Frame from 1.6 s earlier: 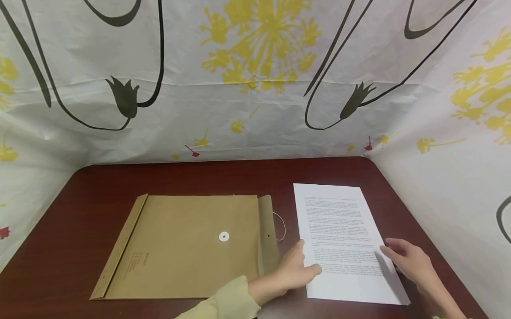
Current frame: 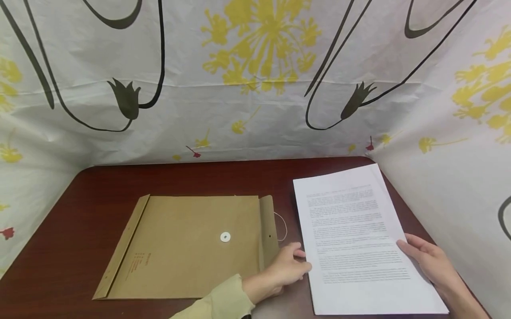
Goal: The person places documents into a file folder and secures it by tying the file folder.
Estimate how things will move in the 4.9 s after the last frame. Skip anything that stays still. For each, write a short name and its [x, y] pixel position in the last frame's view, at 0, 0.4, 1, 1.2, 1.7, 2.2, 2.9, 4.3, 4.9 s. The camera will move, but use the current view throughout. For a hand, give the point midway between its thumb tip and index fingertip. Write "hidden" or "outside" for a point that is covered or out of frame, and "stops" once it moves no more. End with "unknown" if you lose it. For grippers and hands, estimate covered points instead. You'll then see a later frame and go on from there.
stack of printed white sheets: [356, 236] [352, 234] [320, 229] [307, 227] [286, 225] [269, 224] [261, 222] [268, 218] [257, 221]
left hand: [311, 256] [307, 257] [278, 242] [266, 240] [245, 240] [230, 236] [222, 234] [224, 232] [213, 224]

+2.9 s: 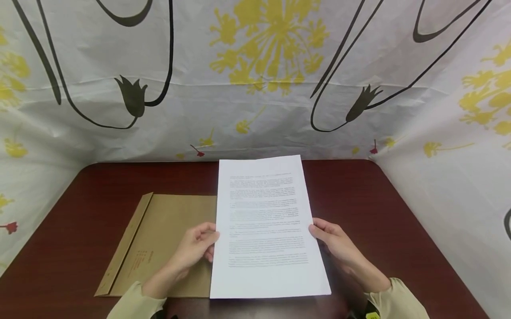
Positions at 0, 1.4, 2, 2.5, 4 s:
stack of printed white sheets: [266, 222] [272, 220] [261, 222] [258, 231] [271, 226]
left hand: [225, 234] [227, 232] [216, 224] [212, 226] [218, 228]
right hand: [308, 225] [322, 221] [321, 235] [327, 230] [332, 230]

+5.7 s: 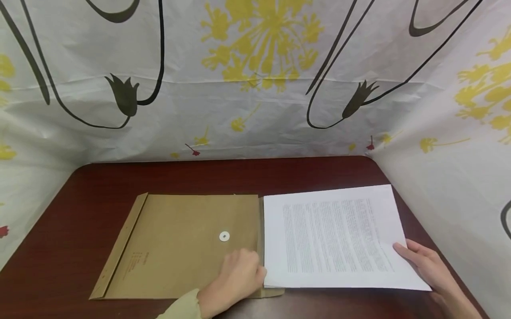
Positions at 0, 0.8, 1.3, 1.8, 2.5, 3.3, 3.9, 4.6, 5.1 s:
stack of printed white sheets: [335, 237] [318, 232] [312, 231] [311, 232] [280, 241] [277, 242] [275, 243] [272, 243] [270, 243]
right hand: [394, 242] [369, 232] [367, 231] [367, 236] [336, 244] [306, 250] [296, 256] [289, 267] [282, 263]

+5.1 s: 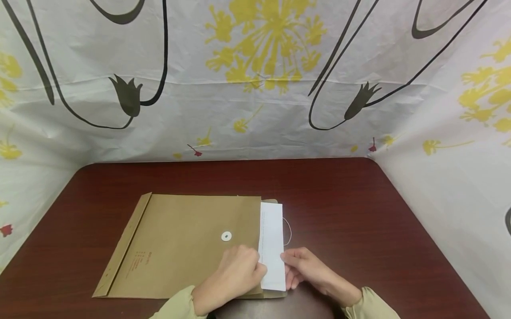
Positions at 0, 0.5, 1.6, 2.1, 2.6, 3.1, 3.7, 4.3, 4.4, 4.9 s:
brown string-tie file envelope: [196, 245] [197, 245] [196, 245] [197, 245] [197, 245] [198, 245] [202, 243] [212, 248] [215, 249] [244, 251]
left hand: [257, 269] [259, 270] [263, 275] [264, 273] [222, 197] [219, 193] [213, 195] [201, 205] [200, 208] [202, 223]
right hand: [283, 265] [271, 263] [262, 266] [279, 293] [259, 312] [258, 305] [270, 282] [293, 233] [294, 226] [295, 199]

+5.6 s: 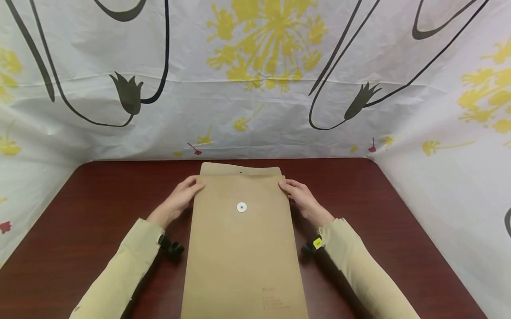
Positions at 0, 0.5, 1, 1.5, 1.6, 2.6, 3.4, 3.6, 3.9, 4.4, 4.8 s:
brown string-tie file envelope: [243, 241] [241, 242] [242, 246] [243, 249] [243, 249] [243, 250] [241, 251] stops
left hand: [209, 180] [211, 180] [206, 186] [213, 190] [214, 194] stops
right hand: [284, 183] [279, 178] [279, 182] [277, 183] [277, 182] [252, 191] [255, 195] [261, 196] [272, 213] [279, 266] [281, 297]

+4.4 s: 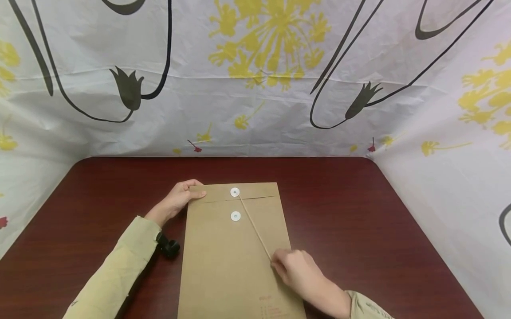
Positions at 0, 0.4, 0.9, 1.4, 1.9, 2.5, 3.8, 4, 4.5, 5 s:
brown string-tie file envelope: [237, 250] [238, 250] [237, 248] [235, 244] [240, 236] [247, 233] stops
left hand: [211, 192] [211, 192] [209, 191] [201, 187] [193, 188] [181, 219] [188, 257] [187, 255] [195, 260] [198, 267]
right hand: [279, 264] [281, 295] [296, 284] [300, 293] [310, 271] [321, 220] [299, 189] [299, 190] [298, 192] [257, 209]

